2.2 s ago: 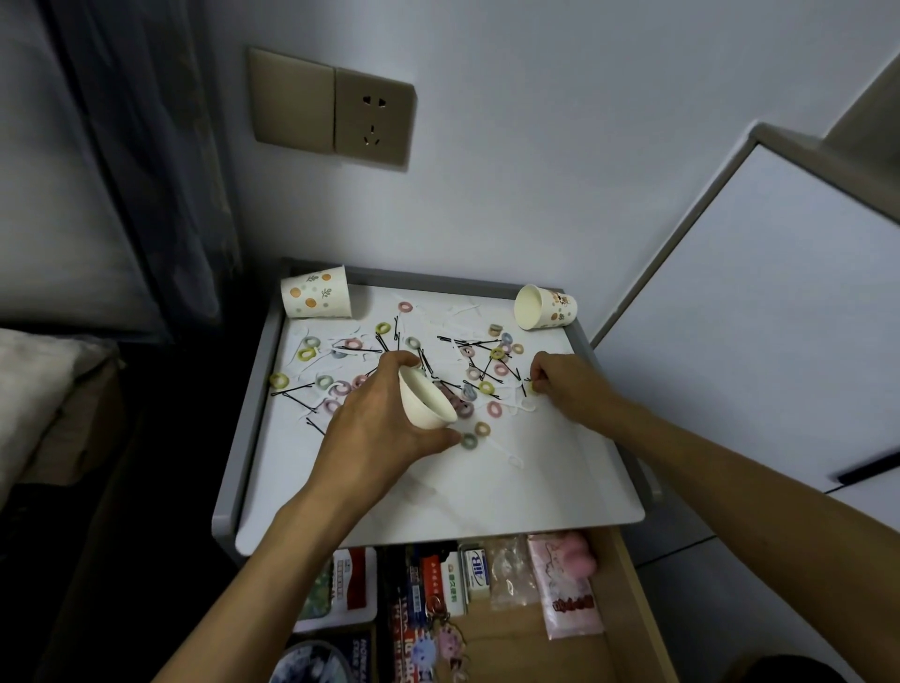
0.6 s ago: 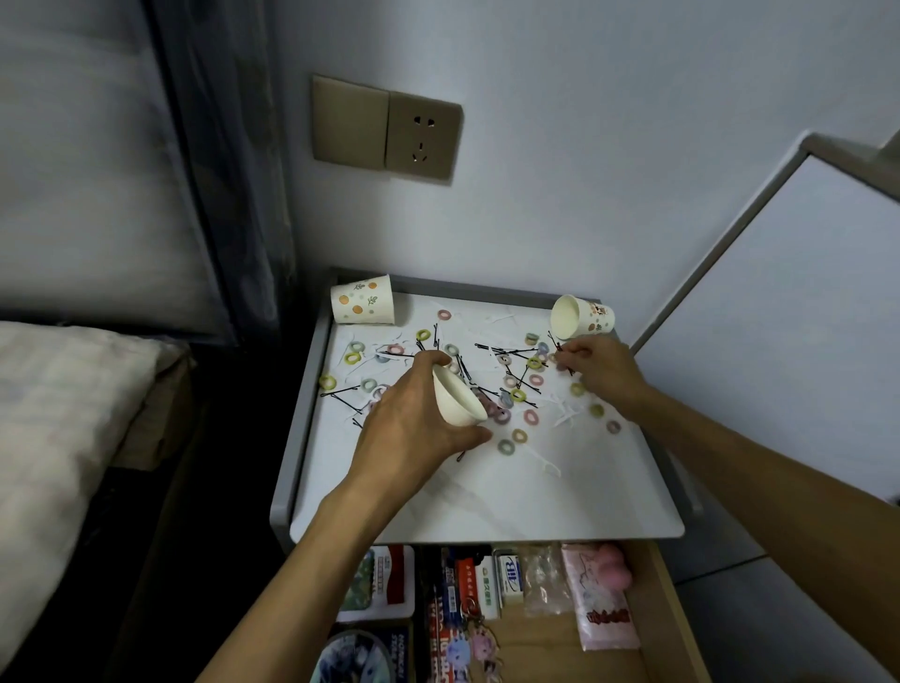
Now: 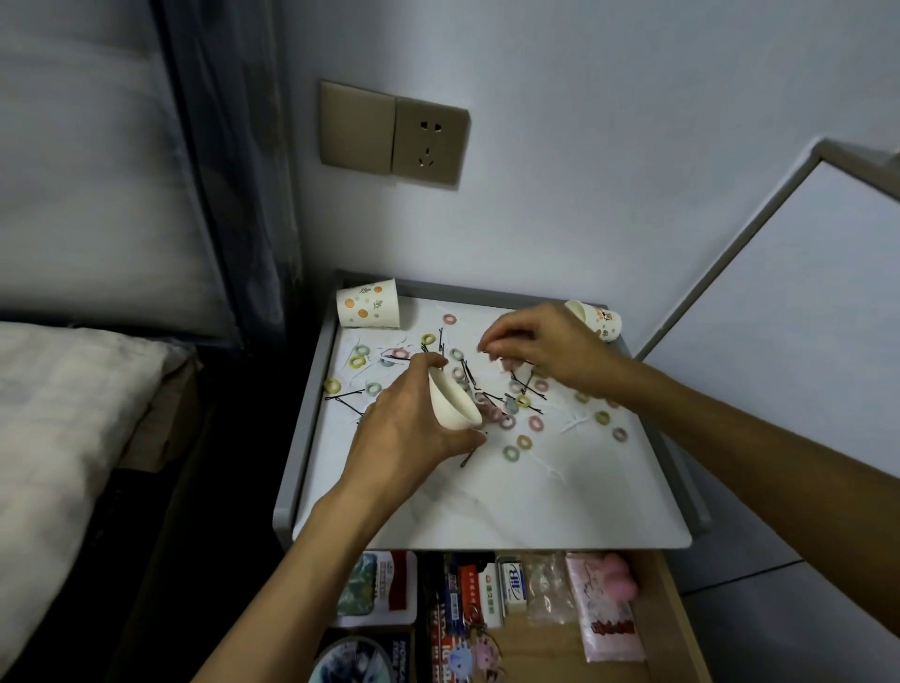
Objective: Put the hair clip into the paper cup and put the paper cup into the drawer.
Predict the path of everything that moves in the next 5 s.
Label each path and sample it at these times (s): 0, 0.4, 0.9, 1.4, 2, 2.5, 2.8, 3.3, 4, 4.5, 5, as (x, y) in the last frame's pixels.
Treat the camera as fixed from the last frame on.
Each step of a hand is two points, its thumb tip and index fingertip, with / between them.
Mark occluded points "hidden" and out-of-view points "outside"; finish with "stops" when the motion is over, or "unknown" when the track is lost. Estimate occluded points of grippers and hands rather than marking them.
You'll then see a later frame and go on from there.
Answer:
bunch of black hair clips: hidden hidden hidden hidden hidden (523, 375) (520, 384) (544, 370) (539, 375) (529, 373) (464, 402)
right hand: (494, 350)/(487, 348) (524, 366)/(523, 352) (533, 357)/(536, 362) (550, 354)/(549, 354) (528, 358)/(528, 359) (531, 379)/(530, 377) (531, 384)/(527, 384) (552, 371)/(553, 372) (536, 380)/(552, 374) (549, 380)/(538, 368) (470, 394)/(462, 394)

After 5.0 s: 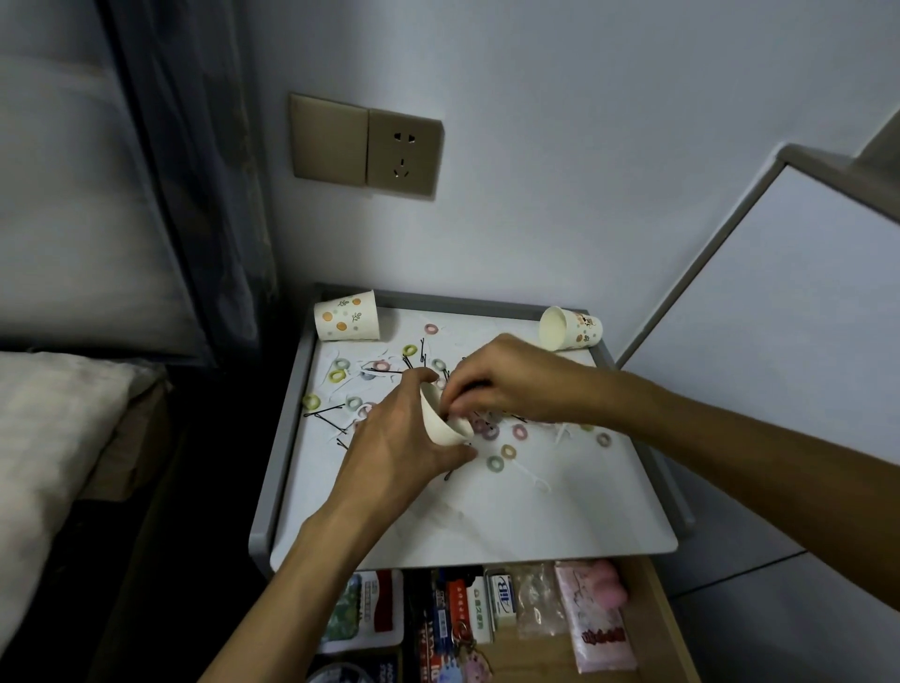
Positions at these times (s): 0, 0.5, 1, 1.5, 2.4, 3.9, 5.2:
white paper cup: (442, 418) (428, 406) (426, 406) (423, 403) (423, 400) stops
bunch of black hair clips: (474, 362) (474, 362) (475, 354) (471, 351) (475, 343) hidden hidden
bunch of black hair clips: hidden hidden hidden hidden hidden (492, 379) (486, 401)
left hand: (478, 451)/(440, 377) (465, 442)/(422, 365) (464, 441)/(419, 366) (462, 437)/(416, 361) (463, 433)/(417, 359) (468, 432)/(420, 358) (473, 433)/(424, 358)
right hand: (452, 407)/(444, 406) (503, 369)/(499, 359) (508, 353)/(503, 352) (493, 347)/(486, 338) (505, 346)/(496, 341) (500, 382)/(508, 378) (492, 408)/(494, 403)

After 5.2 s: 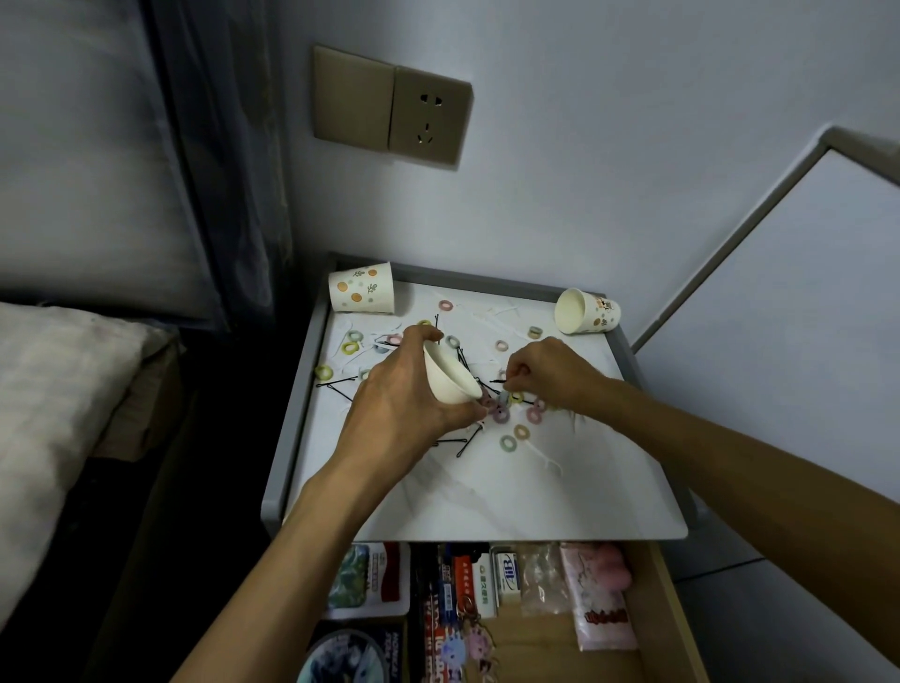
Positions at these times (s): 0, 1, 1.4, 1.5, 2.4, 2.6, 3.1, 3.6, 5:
white paper cup: (450, 375) (451, 376) (450, 376) (449, 377) (422, 360) (426, 361) (424, 358) (414, 352) (403, 346)
bunch of black hair clips: (501, 382) (514, 383) (516, 380) (519, 346) hidden hidden hidden hidden hidden
black hair clip: hidden hidden hidden hidden (479, 383) (478, 385) (506, 362) hidden hidden
left hand: (495, 411)/(446, 333) (496, 412)/(447, 334) (493, 413)/(446, 333) (492, 412)/(445, 333) (467, 391)/(416, 316) (469, 393)/(418, 318) (468, 391)/(416, 317) (456, 386)/(405, 315) (447, 376)/(392, 304)
right hand: (507, 389)/(508, 384) (520, 393)/(518, 386) (529, 374)/(526, 375) (529, 348)/(523, 348) (488, 384)/(496, 387) (484, 397)/(494, 391) (499, 367)/(501, 365) (475, 357)/(476, 355) (482, 374)/(470, 377)

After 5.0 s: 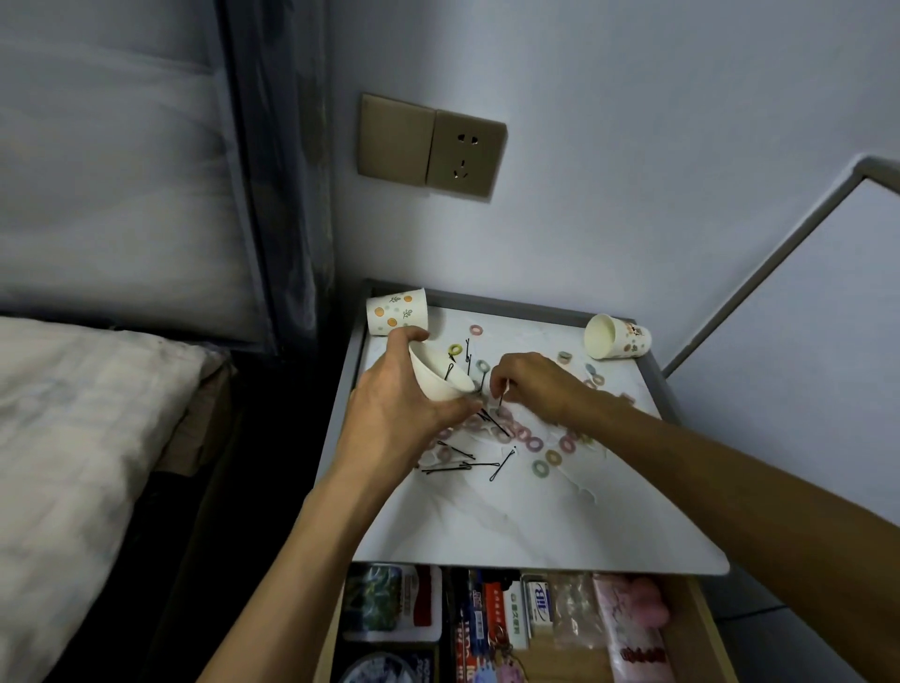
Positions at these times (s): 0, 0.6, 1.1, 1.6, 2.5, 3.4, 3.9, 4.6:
white paper cup: (440, 372) (435, 372) (428, 368) (423, 367) (425, 367) (424, 367) (432, 370) (439, 374)
bunch of black hair clips: (502, 393) (505, 378) (504, 358) (472, 372) (468, 376) (472, 387) (491, 379) (512, 358)
right hand: (511, 398)/(499, 401) (525, 362)/(509, 369) (517, 354)/(499, 355) (478, 369)/(481, 370) (474, 370)/(474, 376) (483, 384)/(480, 384) (503, 380)/(500, 385) (521, 355)/(515, 357)

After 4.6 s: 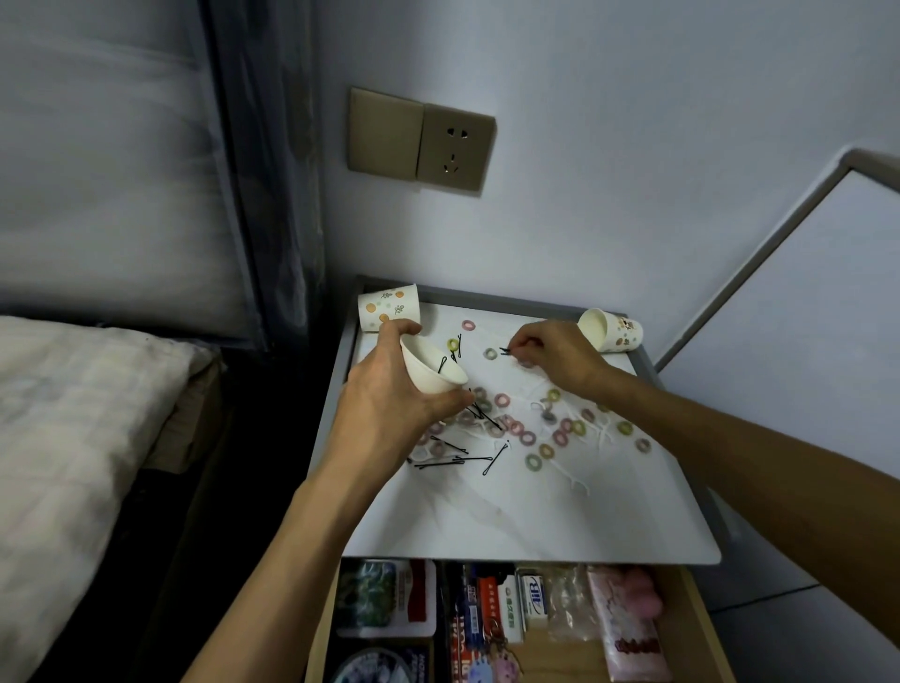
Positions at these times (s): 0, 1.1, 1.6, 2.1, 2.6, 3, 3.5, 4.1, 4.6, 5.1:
white paper cup: (432, 365) (399, 345) (393, 343) (388, 343) (388, 344) (385, 344) (392, 348) (406, 351) stops
bunch of black hair clips: (458, 348) (458, 358) (458, 360) (456, 365) (453, 365) (459, 361) (436, 297) hidden hidden hidden
bunch of black hair clips: (487, 417) (487, 417) (487, 417) (487, 417) (487, 417) (487, 417) (487, 417) (487, 417) (468, 402) (470, 401)
left hand: (477, 394)/(424, 326) (445, 370)/(387, 313) (439, 366)/(379, 309) (436, 367)/(377, 312) (434, 369)/(373, 313) (433, 367)/(371, 313) (438, 374)/(379, 317) (453, 380)/(394, 321) stops
right hand: (515, 347)/(509, 350) (467, 332)/(466, 340) (478, 348)/(471, 341) (477, 364)/(467, 345) (475, 358)/(469, 346) (496, 363)/(477, 351) (452, 297)/(443, 298) (478, 395)/(484, 402) (483, 393)/(481, 403) (467, 399)/(481, 405)

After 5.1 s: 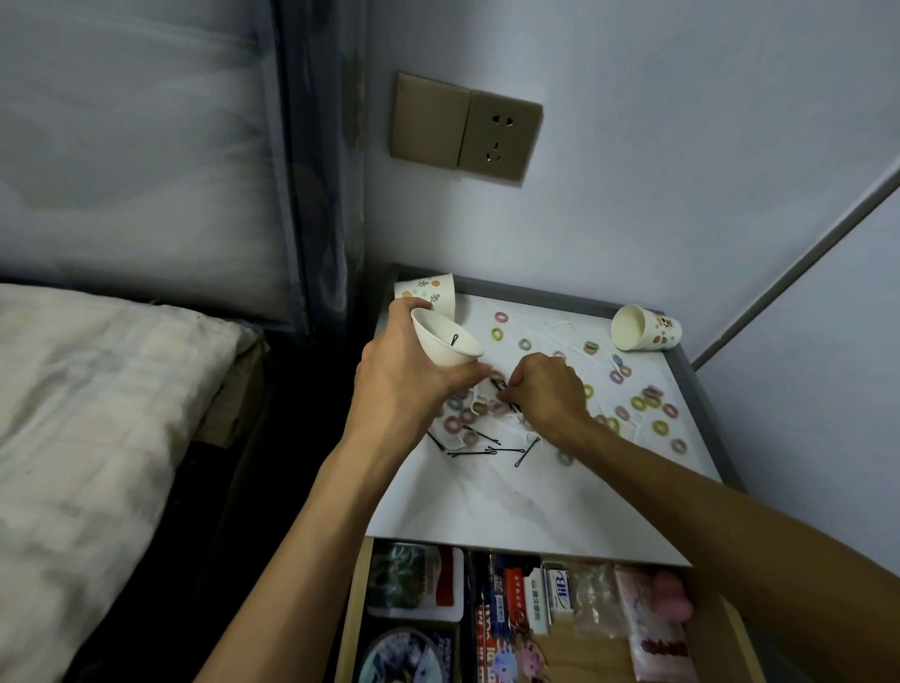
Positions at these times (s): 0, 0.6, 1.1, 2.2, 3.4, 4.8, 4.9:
white paper cup: (444, 338) (441, 338) (453, 350) (446, 346) (418, 331) (406, 337) (413, 340)
bunch of black hair clips: (505, 393) (497, 394) (465, 339) hidden hidden hidden hidden
bunch of black hair clips: (498, 451) (498, 451) (498, 451) (494, 454) (435, 474) (475, 358) (460, 322)
left hand: (491, 365)/(432, 306) (488, 367)/(428, 305) (496, 385)/(444, 316) (494, 378)/(434, 312) (466, 359)/(409, 302) (454, 364)/(396, 304) (459, 372)/(406, 307)
right hand: (499, 392)/(513, 398) (530, 394)/(517, 390) (478, 337)/(468, 332) (505, 456)/(507, 447) (443, 478)/(437, 470) (496, 357)/(486, 362) (474, 322)/(460, 321)

